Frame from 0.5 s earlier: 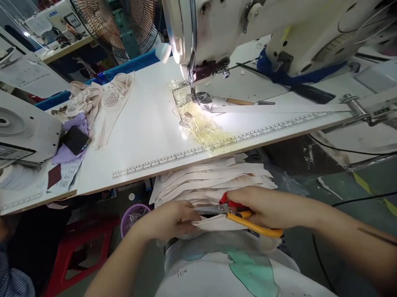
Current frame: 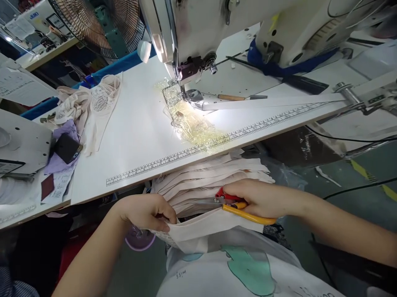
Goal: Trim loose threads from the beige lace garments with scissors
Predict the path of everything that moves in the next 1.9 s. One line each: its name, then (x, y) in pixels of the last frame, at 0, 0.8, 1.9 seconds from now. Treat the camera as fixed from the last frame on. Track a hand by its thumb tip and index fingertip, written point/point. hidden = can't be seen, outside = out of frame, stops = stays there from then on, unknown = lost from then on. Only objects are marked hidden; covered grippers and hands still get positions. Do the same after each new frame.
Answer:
beige lace bra: (200, 228) (200, 222) (210, 197)
left hand: (169, 234)/(177, 237) (220, 218)/(220, 221) (190, 231)/(195, 231)
right hand: (236, 206)/(240, 205) (239, 198)/(245, 201) unknown

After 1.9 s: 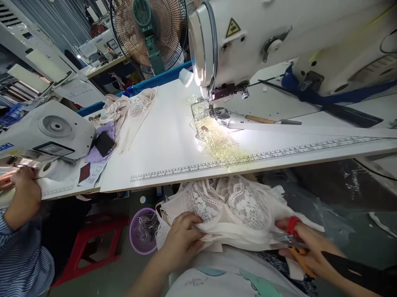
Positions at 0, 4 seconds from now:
beige lace bra: (226, 213) (218, 218)
left hand: (200, 242)/(206, 243) (215, 201)/(212, 205)

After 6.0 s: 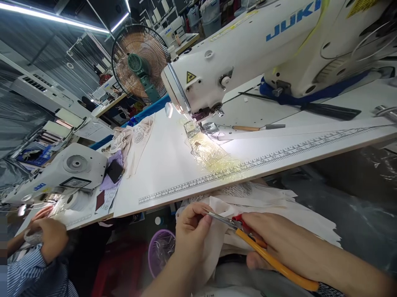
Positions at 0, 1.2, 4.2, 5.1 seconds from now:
red and orange handled scissors: (249, 236) (234, 222) hidden hidden
beige lace bra: (214, 227) (214, 241) (230, 232) (234, 229)
left hand: (212, 214)/(209, 218) (213, 225)/(209, 221) (196, 236)/(196, 233) (208, 242)/(214, 246)
right hand: (240, 257)/(257, 241) (219, 226)/(225, 220) unknown

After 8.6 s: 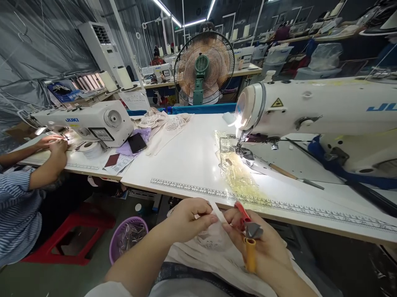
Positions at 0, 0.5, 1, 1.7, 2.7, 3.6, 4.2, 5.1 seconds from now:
red and orange handled scissors: hidden (243, 228) (237, 229) (254, 211) (255, 231) (243, 224) (235, 219) (250, 256)
beige lace bra: (214, 239) (213, 241) (212, 242) (212, 244) (203, 242) (212, 237) (210, 235) (207, 231)
left hand: (219, 216)/(208, 226) (219, 211)/(210, 220) (211, 212)/(208, 222) (219, 215)/(211, 223) (213, 219)/(202, 222) (214, 217)/(204, 222) (216, 215)/(206, 217) (183, 199)/(179, 201)

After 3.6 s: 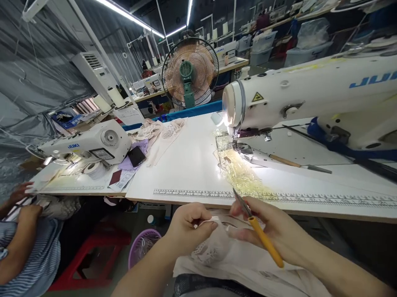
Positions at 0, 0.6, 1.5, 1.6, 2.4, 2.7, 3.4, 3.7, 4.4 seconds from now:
red and orange handled scissors: (247, 227) (237, 223) (264, 260) (271, 244) (290, 176) stops
beige lace bra: (216, 246) (213, 244) (212, 239) (211, 235) (201, 241) (202, 244) (205, 232) stops
left hand: (215, 224)/(206, 231) (216, 222)/(208, 225) (182, 210)/(179, 211) (183, 211)/(180, 212) (182, 222)/(181, 221) (176, 220)/(175, 217) (177, 222)/(177, 219) (180, 218)/(182, 216) (182, 216)/(183, 213)

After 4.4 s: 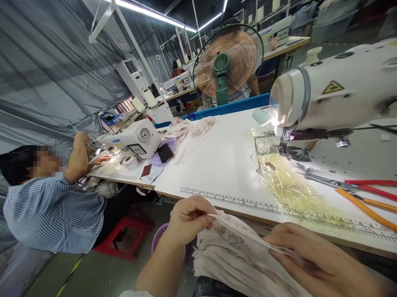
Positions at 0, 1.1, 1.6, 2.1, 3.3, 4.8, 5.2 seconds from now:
beige lace bra: (239, 238) (256, 242) (257, 243) (256, 250) outside hidden hidden
left hand: (213, 217)/(215, 215) (225, 238)/(213, 251) (221, 244)/(229, 242) (226, 256)/(235, 251) outside unknown

